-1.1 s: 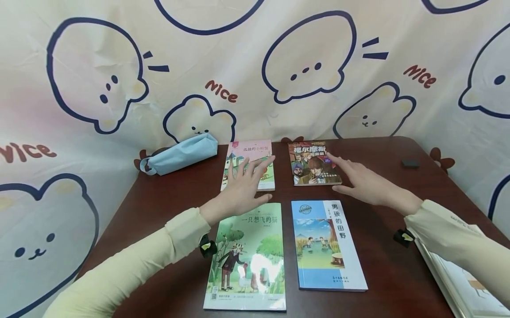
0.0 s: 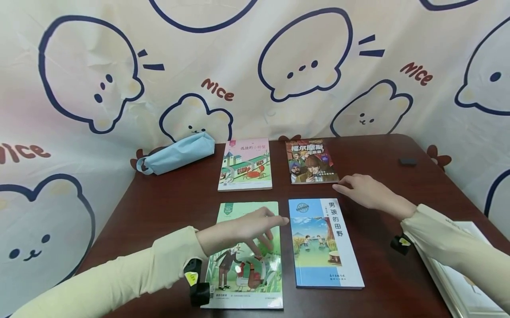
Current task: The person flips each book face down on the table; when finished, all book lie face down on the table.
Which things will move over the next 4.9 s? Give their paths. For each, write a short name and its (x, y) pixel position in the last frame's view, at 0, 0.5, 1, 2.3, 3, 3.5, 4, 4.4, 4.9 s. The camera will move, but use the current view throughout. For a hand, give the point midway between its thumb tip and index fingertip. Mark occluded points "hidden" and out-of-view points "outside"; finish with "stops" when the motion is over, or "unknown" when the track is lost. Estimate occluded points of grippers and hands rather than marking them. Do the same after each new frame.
left hand: (277, 218) (291, 246) (300, 259) (298, 272) stops
right hand: (332, 186) (333, 190) (330, 193) (326, 197) (323, 196) (322, 196) (316, 197) stops

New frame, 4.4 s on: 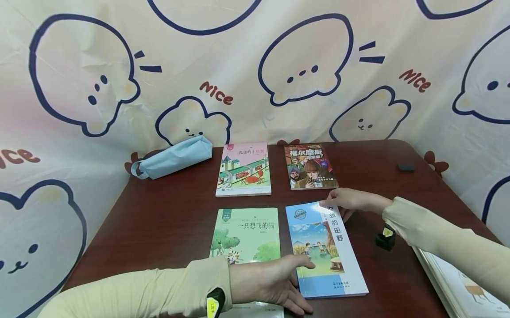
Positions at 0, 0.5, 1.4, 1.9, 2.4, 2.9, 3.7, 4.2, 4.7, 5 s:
blue and white paperback book: (325, 247) (325, 247) (326, 246) (326, 241) (327, 242) (323, 234) (320, 234) (319, 232) stops
left hand: (301, 278) (300, 279) (296, 271) (294, 274) (293, 275) (288, 265) (286, 267) (287, 263) (291, 260) (293, 258)
right hand: (317, 207) (318, 206) (325, 203) (326, 200) (326, 200) (330, 196) stops

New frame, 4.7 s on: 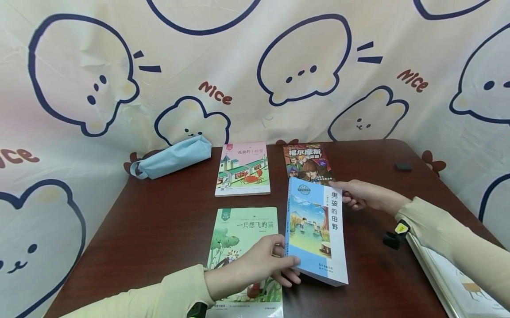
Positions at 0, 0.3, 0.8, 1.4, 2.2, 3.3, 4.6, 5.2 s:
blue and white paperback book: (316, 229) (315, 228) (316, 226) (315, 224) (312, 220) (312, 213) (318, 215) (321, 213)
left hand: (290, 258) (292, 257) (295, 254) (294, 253) (294, 246) (296, 244) (299, 251) (295, 254)

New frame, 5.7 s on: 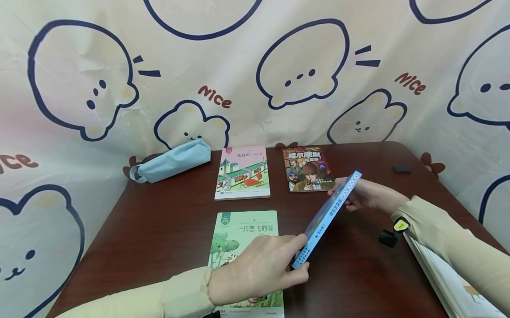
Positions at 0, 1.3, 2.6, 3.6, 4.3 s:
blue and white paperback book: (324, 220) (329, 224) (334, 225) (332, 232) (333, 240)
left hand: (296, 261) (299, 265) (300, 264) (310, 268) (318, 281)

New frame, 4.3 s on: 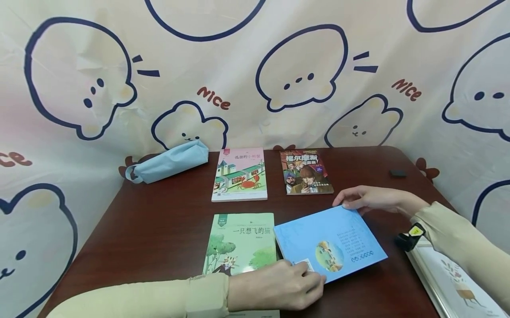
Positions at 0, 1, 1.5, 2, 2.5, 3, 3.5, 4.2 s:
left hand: (315, 284) (319, 290) (317, 287) (316, 289) (317, 245) (306, 233) (307, 236) (306, 239)
right hand: (333, 207) (331, 214) (332, 213) (333, 213) (350, 204) (375, 225) (367, 221) (367, 229)

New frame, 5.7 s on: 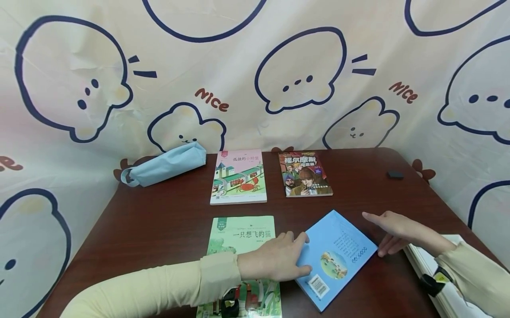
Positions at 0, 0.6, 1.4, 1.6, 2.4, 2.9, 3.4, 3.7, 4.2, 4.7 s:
blue and white paperback book: (330, 257) (332, 256) (332, 256) (332, 255) (338, 255) (341, 256) stops
left hand: (305, 256) (307, 262) (313, 271) (315, 273) (327, 283) (331, 287) (333, 290) stops
right hand: (366, 220) (359, 217) (355, 206) (355, 205) (351, 203) (349, 203) (348, 201) (347, 202) (345, 202) (342, 198)

